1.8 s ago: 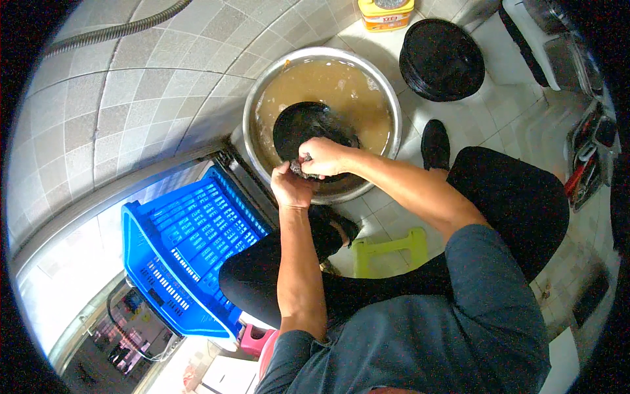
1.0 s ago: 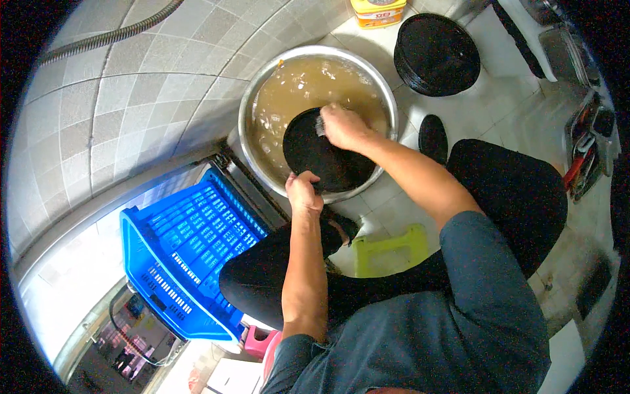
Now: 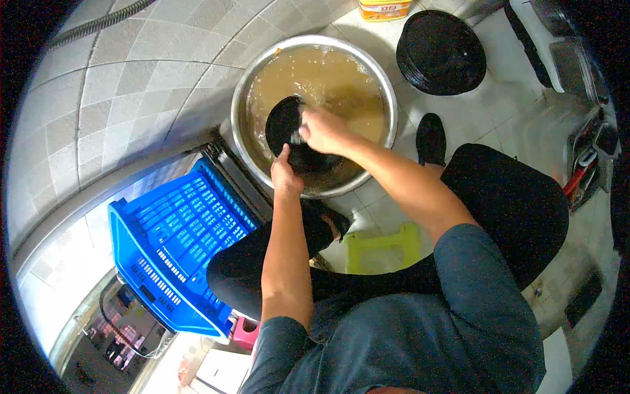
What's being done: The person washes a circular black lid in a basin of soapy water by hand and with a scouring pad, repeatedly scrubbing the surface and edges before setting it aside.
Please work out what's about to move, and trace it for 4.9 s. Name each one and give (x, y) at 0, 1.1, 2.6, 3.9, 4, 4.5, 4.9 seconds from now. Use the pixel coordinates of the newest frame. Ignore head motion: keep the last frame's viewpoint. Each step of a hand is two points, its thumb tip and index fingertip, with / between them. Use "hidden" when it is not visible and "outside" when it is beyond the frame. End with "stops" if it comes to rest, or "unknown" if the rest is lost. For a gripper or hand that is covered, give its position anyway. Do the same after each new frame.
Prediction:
round black lid: (305, 134) (337, 142) (299, 130) (311, 130) (312, 128) (319, 132) (307, 139)
steel wool scouring pad: (298, 135) (355, 110) (313, 97) (308, 112) (309, 105) (302, 102) (292, 121)
left hand: (288, 144)/(295, 142) (328, 154)/(314, 148) (293, 131)/(290, 134) (314, 145)/(304, 138) (315, 143)/(305, 137) (316, 143)/(306, 144) (314, 147)/(303, 150)
right hand: (301, 130)/(308, 127) (351, 117)/(360, 108) (310, 99)/(314, 97) (315, 112)/(309, 107) (317, 110)/(313, 106) (302, 107)/(301, 106) (298, 119)/(298, 119)

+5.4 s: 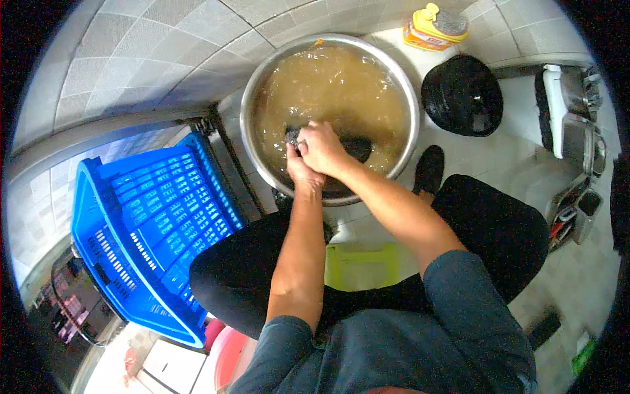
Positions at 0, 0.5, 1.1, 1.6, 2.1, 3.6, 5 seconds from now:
steel wool scouring pad: (296, 140) (292, 145) (287, 151) hidden hidden (354, 143) (297, 121)
left hand: (292, 140)/(308, 130) (302, 137)/(309, 136) (289, 149)/(299, 136) (297, 140)/(308, 135) (295, 139)/(307, 134) (320, 142)/(322, 138) (309, 166)/(300, 153)
right hand: (308, 142)/(309, 140) (363, 123)/(365, 120) (304, 155)/(304, 153) (355, 136)/(356, 127) (310, 118)/(309, 111) (351, 143)/(355, 138) (304, 123)/(306, 124)

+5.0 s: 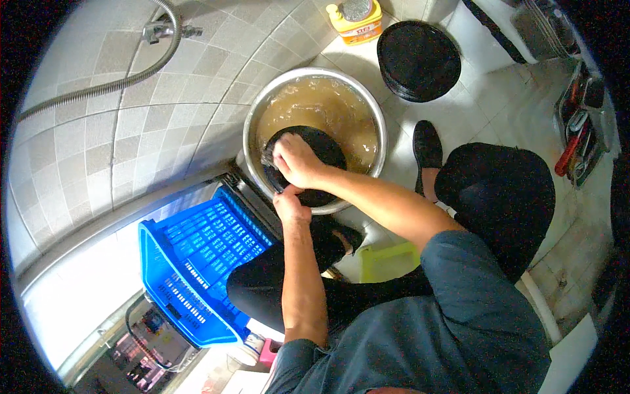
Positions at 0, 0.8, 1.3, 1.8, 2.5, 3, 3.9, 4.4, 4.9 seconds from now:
round black lid: (305, 165) (304, 165) (319, 175) (303, 163) (261, 141) (253, 157) (369, 98) (422, 72) (426, 57)
steel wool scouring pad: (271, 158) (337, 136) (342, 137) (333, 145) (345, 186) (284, 215) hidden hidden hidden
left hand: (301, 186)/(293, 179) (292, 171)/(296, 162) (297, 170)/(308, 163) (295, 166)/(297, 164) (251, 177)/(240, 158) (252, 178)/(246, 169) (285, 174)/(282, 171) (290, 180)/(278, 173) (293, 182)/(283, 171)
right hand: (283, 156)/(285, 156) (337, 130)/(338, 138) (334, 129)/(337, 139) (331, 132)/(333, 139) (345, 161)/(348, 162) (332, 126)/(341, 134) (400, 109)/(406, 111) (441, 87)/(443, 92) (435, 85)/(431, 89)

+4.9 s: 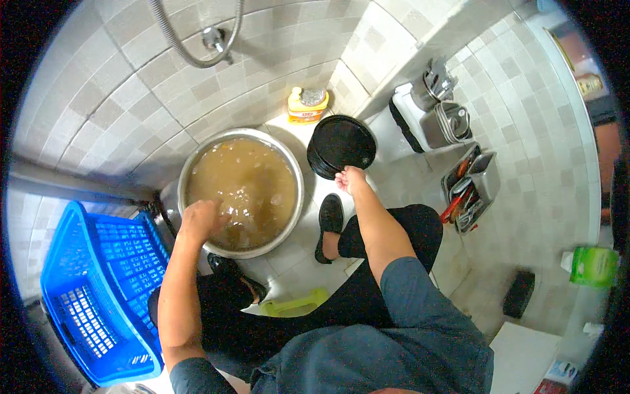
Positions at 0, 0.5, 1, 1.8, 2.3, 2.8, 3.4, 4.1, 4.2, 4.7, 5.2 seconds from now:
round black lid: hidden hidden hidden hidden (234, 227) (231, 214) (241, 216) (229, 216) (228, 216) (245, 218) (228, 215)
steel wool scouring pad: hidden hidden hidden hidden (245, 208) (219, 216) hidden hidden hidden (217, 200) (216, 200)
left hand: (226, 217)/(218, 206) (225, 221)/(220, 213) (225, 221)/(217, 219) (227, 237)/(220, 236) (217, 220)/(210, 219) (227, 219)/(223, 211) (240, 223)/(237, 215) (228, 222)/(230, 223) (226, 225)/(225, 224) (234, 238)/(230, 232) (224, 232)/(217, 229)
right hand: (345, 165)/(342, 169) (320, 168)/(321, 175) (248, 226)/(242, 212) (249, 221)/(247, 220) (246, 208)/(249, 197) (230, 217)/(222, 210) (242, 190)/(242, 187) (255, 222)/(256, 223) (255, 218)/(255, 219) (223, 198)/(223, 192) (246, 206)/(247, 205)

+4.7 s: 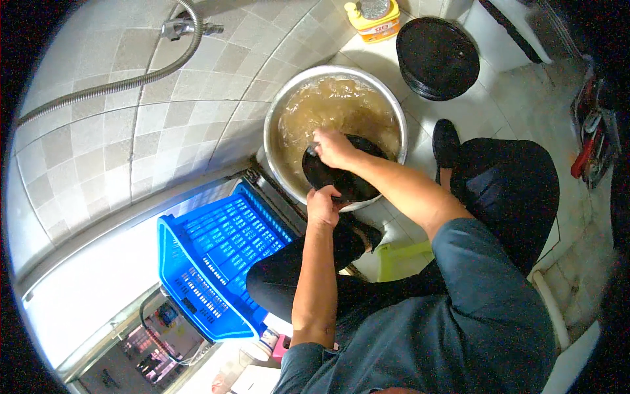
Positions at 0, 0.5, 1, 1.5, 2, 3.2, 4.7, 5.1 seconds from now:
round black lid: (345, 168) (325, 168) (344, 165) (326, 154) (331, 150) (326, 153) (330, 151) (306, 158)
steel wool scouring pad: (314, 149) (312, 150) (309, 152) (335, 180) (353, 138) (310, 174) (353, 126) (339, 168)
left hand: (334, 193)/(329, 187) (323, 188)/(315, 185) (341, 186)/(338, 182) (310, 176)/(323, 163) (326, 178)/(320, 177) (331, 181)/(323, 178) (312, 165)/(310, 160) (293, 176)/(293, 173)
right hand: (317, 149)/(316, 142) (347, 150)/(347, 148) (315, 150)/(315, 147) (333, 177)/(328, 176) (354, 134)/(354, 130) (321, 164)/(320, 162) (354, 122)/(363, 109) (336, 166)/(350, 163)

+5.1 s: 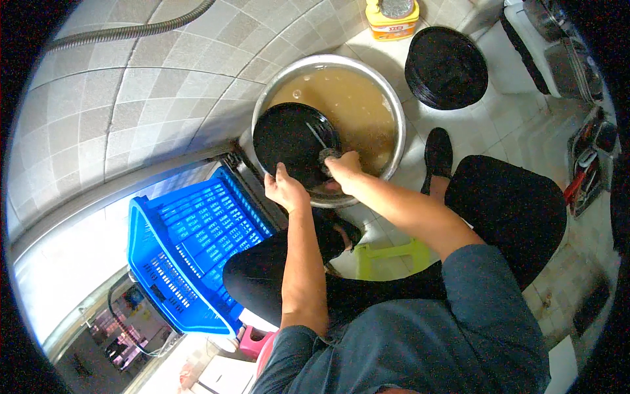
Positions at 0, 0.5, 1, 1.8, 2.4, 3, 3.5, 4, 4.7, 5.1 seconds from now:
round black lid: (297, 146) (327, 146) (302, 149) (312, 151) (319, 150) (319, 144) (328, 141) (317, 141) (322, 146) (324, 148)
steel wool scouring pad: (329, 161) (338, 110) (326, 166) (312, 161) (335, 131) (344, 133) (351, 111) (347, 125) (351, 115) (358, 122)
left hand: (281, 163)/(281, 161) (309, 163)/(305, 157) (286, 164)/(286, 163) (287, 159)/(291, 159) (293, 159)/(295, 157) (298, 157)/(296, 163) (307, 160)/(301, 147) (287, 150)/(290, 148) (295, 156)/(297, 157) (301, 158)/(309, 159)
right hand: (327, 158)/(340, 157) (343, 107)/(349, 99) (335, 167)/(337, 166) (319, 157)/(321, 151) (339, 133)/(340, 130) (344, 131)/(351, 125) (344, 103)/(343, 96) (348, 119)/(356, 112) (350, 110)/(362, 100) (358, 114)/(363, 109)

